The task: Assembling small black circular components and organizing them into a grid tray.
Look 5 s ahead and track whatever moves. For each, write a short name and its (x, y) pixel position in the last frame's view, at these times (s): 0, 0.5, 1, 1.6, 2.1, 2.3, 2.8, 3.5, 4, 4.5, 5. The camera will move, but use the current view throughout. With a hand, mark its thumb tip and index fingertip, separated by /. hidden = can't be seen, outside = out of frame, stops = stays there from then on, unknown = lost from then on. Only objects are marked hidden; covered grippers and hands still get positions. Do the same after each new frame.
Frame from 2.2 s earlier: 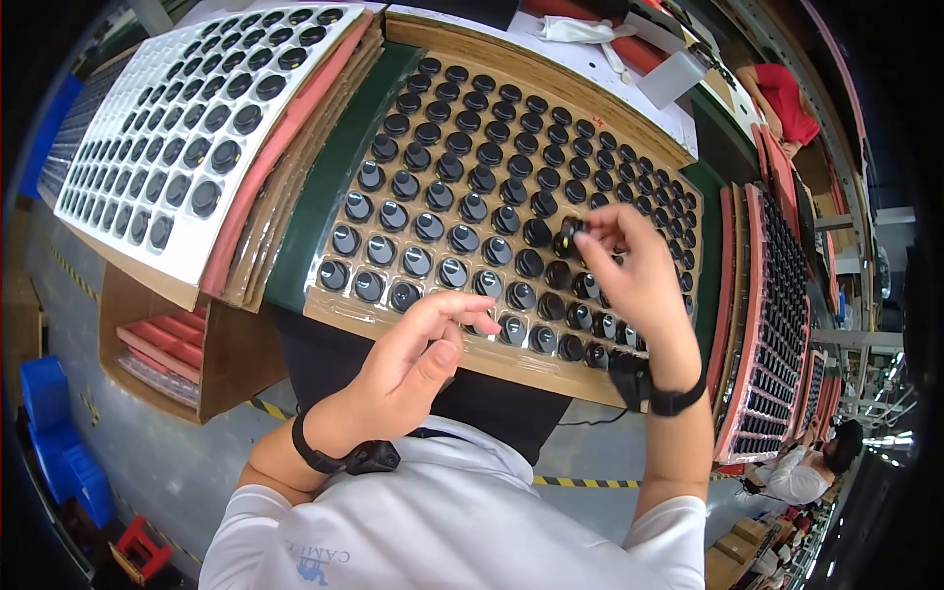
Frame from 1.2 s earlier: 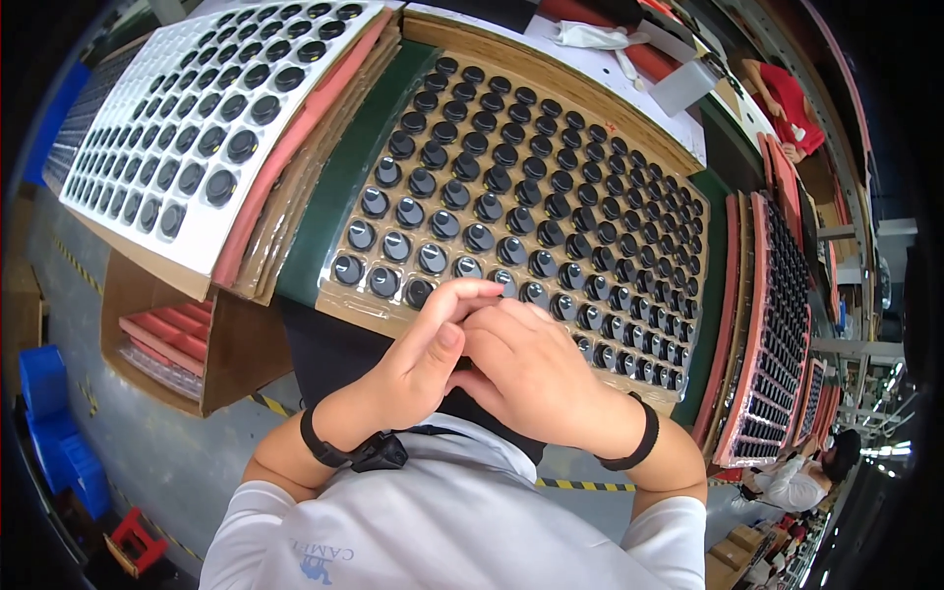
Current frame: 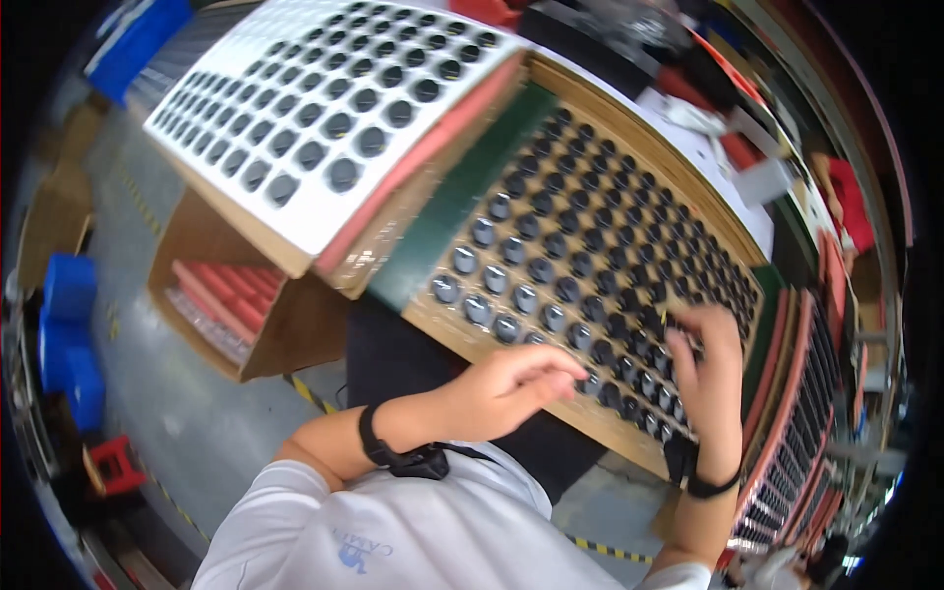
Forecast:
black round component: (658, 316) (576, 396) (578, 381) (594, 412) (591, 418) (593, 419) (582, 408) (640, 347) (677, 307) stops
black oval cap: (662, 313) (586, 392) (617, 390) (609, 410) (608, 410) (608, 413) (593, 409) (643, 344) (679, 301) stops
left hand: (565, 375)/(584, 367) (569, 396)/(587, 372) (555, 402)/(566, 355) (576, 428)/(595, 383) (583, 432)/(601, 389) (582, 432)/(602, 390) (563, 431)/(580, 381) (554, 390)/(574, 343) (538, 358)/(579, 338) (541, 340)/(585, 344) (499, 370)/(527, 367)
right hand: (674, 339)/(684, 321) (583, 409)/(588, 392) (649, 386)/(618, 365) (624, 406)/(615, 380) (639, 412)/(630, 388) (630, 422)/(630, 394) (622, 421)/(624, 384) (643, 367)/(656, 342) (682, 315)/(691, 302) (537, 405)/(537, 390) (696, 334)/(699, 321)

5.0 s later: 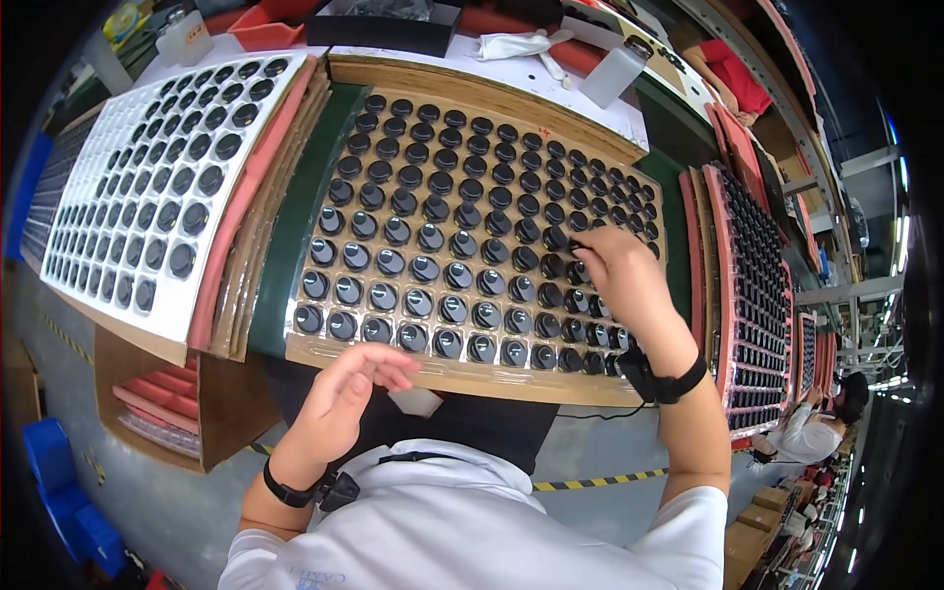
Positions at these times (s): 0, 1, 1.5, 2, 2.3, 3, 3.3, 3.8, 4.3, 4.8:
black round component: (578, 246) (458, 375) (456, 389) (422, 383) (431, 390) (429, 394) (427, 396) (422, 391) (530, 288) (576, 243)
black oval cap: (580, 240) (517, 325) (473, 381) (478, 375) (446, 382) (443, 390) (443, 387) (437, 389) (538, 285) (579, 239)
left hand: (361, 381)/(406, 362) (464, 407)/(470, 370) (451, 410)/(448, 365) (429, 411)/(422, 358) (441, 408)/(428, 365) unknown
right hand: (584, 255)/(582, 241) (474, 394)/(472, 359) (478, 387)/(471, 360) (488, 378)/(479, 342) (448, 391)/(446, 358) (450, 395)/(448, 358) (442, 399)/(437, 364) (442, 410)/(449, 372) (550, 301)/(554, 276) (586, 246)/(596, 239)

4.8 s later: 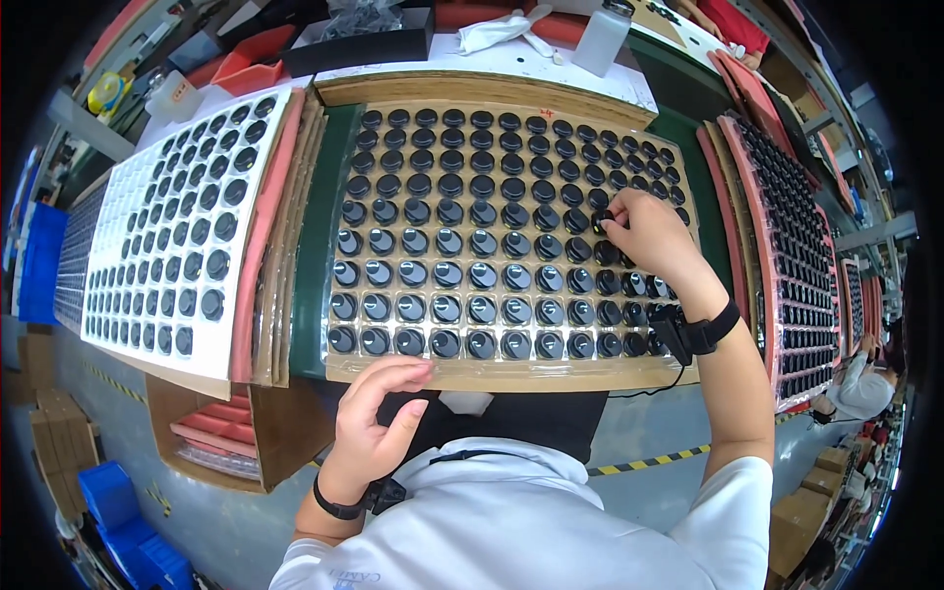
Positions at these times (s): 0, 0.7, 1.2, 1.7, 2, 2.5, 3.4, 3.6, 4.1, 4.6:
left hand: (425, 401)/(423, 368) (373, 385)/(371, 355) (313, 345)/(312, 316) (289, 312)/(289, 285) (279, 323)/(278, 297) (293, 326)/(287, 300) (283, 339)/(282, 312) (283, 339)/(279, 311) (275, 343)/(270, 319) (303, 340)/(295, 310)
right hand: (612, 225)/(621, 215) (630, 227)/(634, 207) (756, 95)/(759, 83) unknown

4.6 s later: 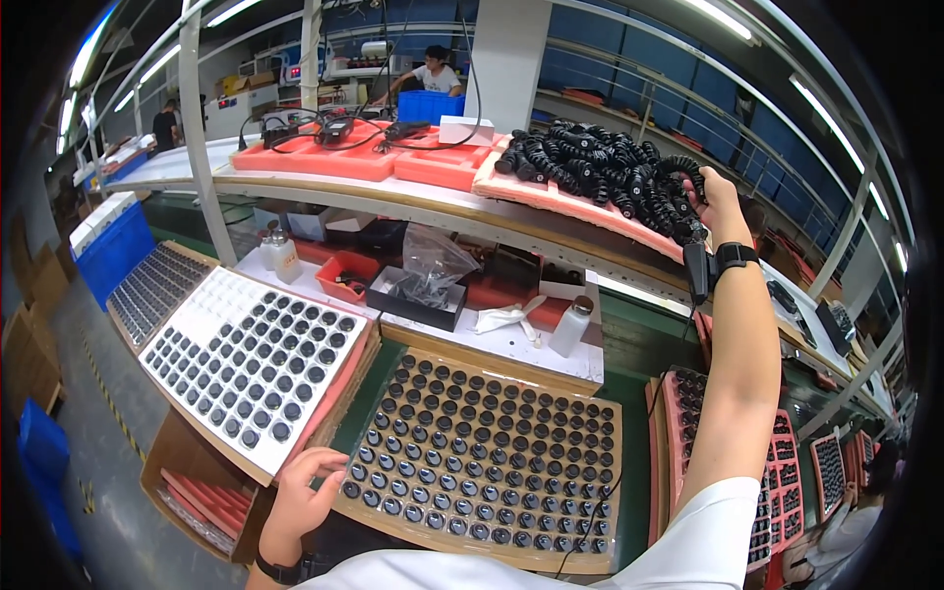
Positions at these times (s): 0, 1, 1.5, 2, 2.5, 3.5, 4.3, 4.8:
stack of black oval caps: (690, 174) (676, 213) (478, 517) (437, 545) (415, 518) (404, 539) (405, 536) (414, 530)
left hand: (341, 474)/(343, 458) (381, 470)/(387, 456) (451, 504)/(458, 463) (427, 542)/(431, 526) (396, 503)/(423, 505) (413, 506)/(439, 533) (410, 501)/(441, 532) (432, 531)/(434, 521)
right hand: (698, 166)/(688, 171) (681, 184)/(661, 194) (493, 499)/(469, 530) (448, 525)/(428, 551) (446, 538)/(417, 549) (424, 532)/(422, 513) (441, 511)/(425, 509) (441, 527)/(443, 505)

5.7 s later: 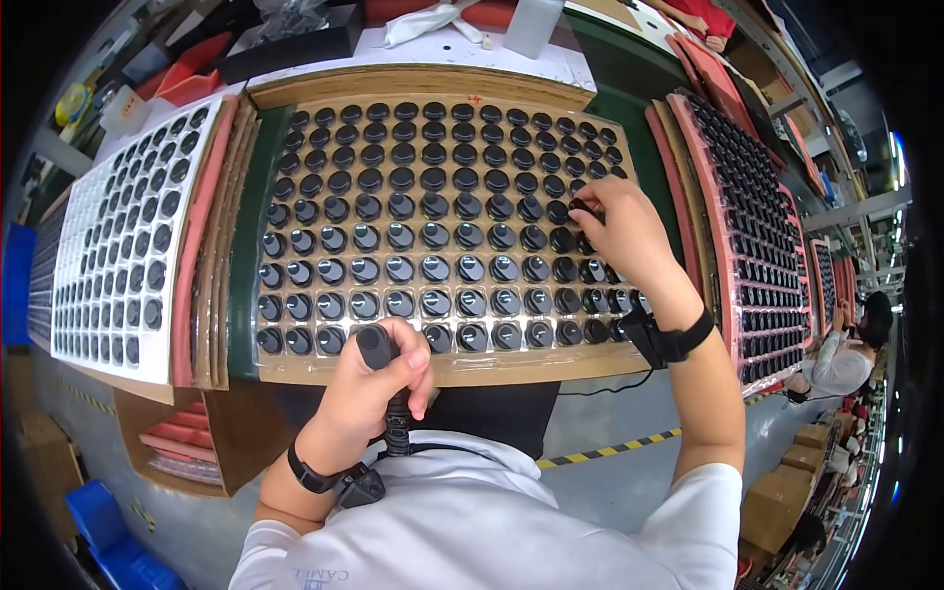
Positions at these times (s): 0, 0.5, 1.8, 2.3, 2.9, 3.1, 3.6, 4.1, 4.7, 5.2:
stack of black oval caps: (392, 386) (390, 391) (374, 412) (377, 413) (367, 412) (366, 406) (374, 397) (391, 385) (408, 378) (425, 381)
black round component: (577, 211) (499, 307) (421, 377) (422, 379) (415, 379) (416, 377) (431, 389) (565, 209) (548, 214) (548, 214)
black oval cap: (581, 205) (510, 302) (468, 366) (440, 375) (433, 376) (433, 374) (443, 386) (568, 204) (550, 211) (550, 211)
left hand: (429, 358)/(403, 365) (440, 370)/(432, 343) (430, 398)/(425, 350) (430, 401)/(425, 351) (421, 401)/(421, 351) (418, 390)/(422, 357) (426, 377)/(433, 366) (439, 388)/(423, 347) (448, 388)/(435, 360) (464, 392)/(452, 366)
right hand: (579, 215)/(585, 198) (523, 308)/(524, 284) (444, 377)/(442, 341) (460, 373)/(443, 352) (442, 405)/(444, 343) (434, 407)/(442, 346) (466, 396)/(452, 379) (574, 210)/(579, 198) (436, 380)/(433, 340) (443, 394)/(436, 347)

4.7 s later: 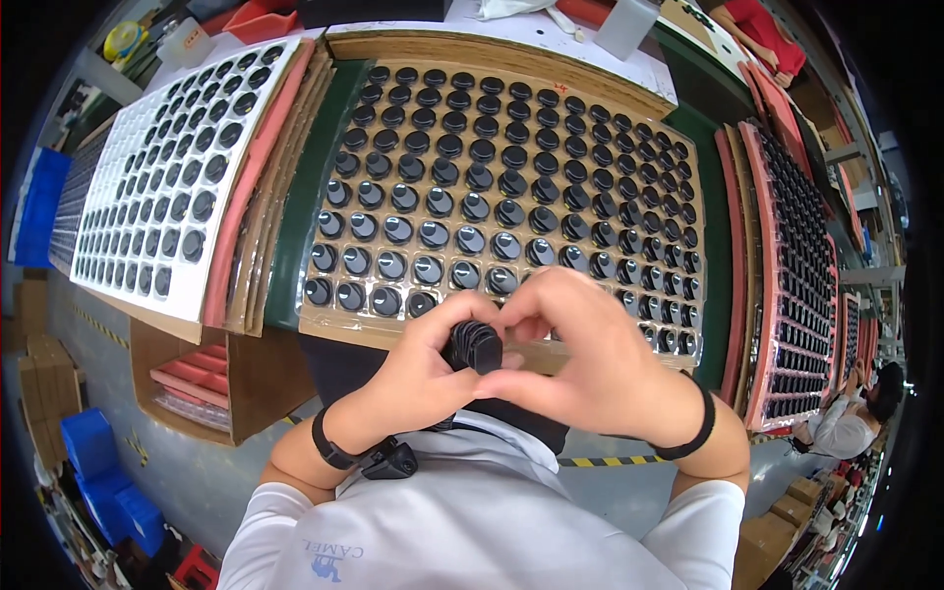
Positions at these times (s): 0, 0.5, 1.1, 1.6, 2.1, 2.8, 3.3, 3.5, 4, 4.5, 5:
stack of black oval caps: (472, 351) (488, 356) (438, 361) (432, 353) (427, 363) (439, 379) (436, 384) (435, 386) (430, 384) (438, 370) (446, 354)
black round component: (651, 223) (651, 223) (655, 211) (605, 242) (498, 363) (502, 356) (503, 361) (504, 365) (500, 363) (503, 348) (661, 217)
black oval cap: hidden hidden (657, 204) (613, 241) (510, 362) (519, 354) (541, 356) (536, 359) (539, 356) (521, 348) (664, 213)
left hand: (509, 367)/(501, 336) (521, 374)/(515, 345) (492, 362)/(477, 338) (497, 351)/(498, 328) (491, 380)/(508, 333) (497, 385)/(500, 329) (499, 390)/(503, 332) (500, 392)/(503, 334) (497, 393)/(503, 331) (499, 382)/(501, 319) (503, 373)/(500, 318)
right hand: (503, 357)/(509, 315) (507, 373)/(511, 323) (653, 216)/(663, 200) (624, 263)/(629, 235) (521, 383)/(514, 362) (553, 362)/(543, 319) (536, 343)/(529, 312) (542, 343)/(537, 313) (544, 347)/(530, 308) (514, 371)/(528, 327) (664, 219)/(670, 209)

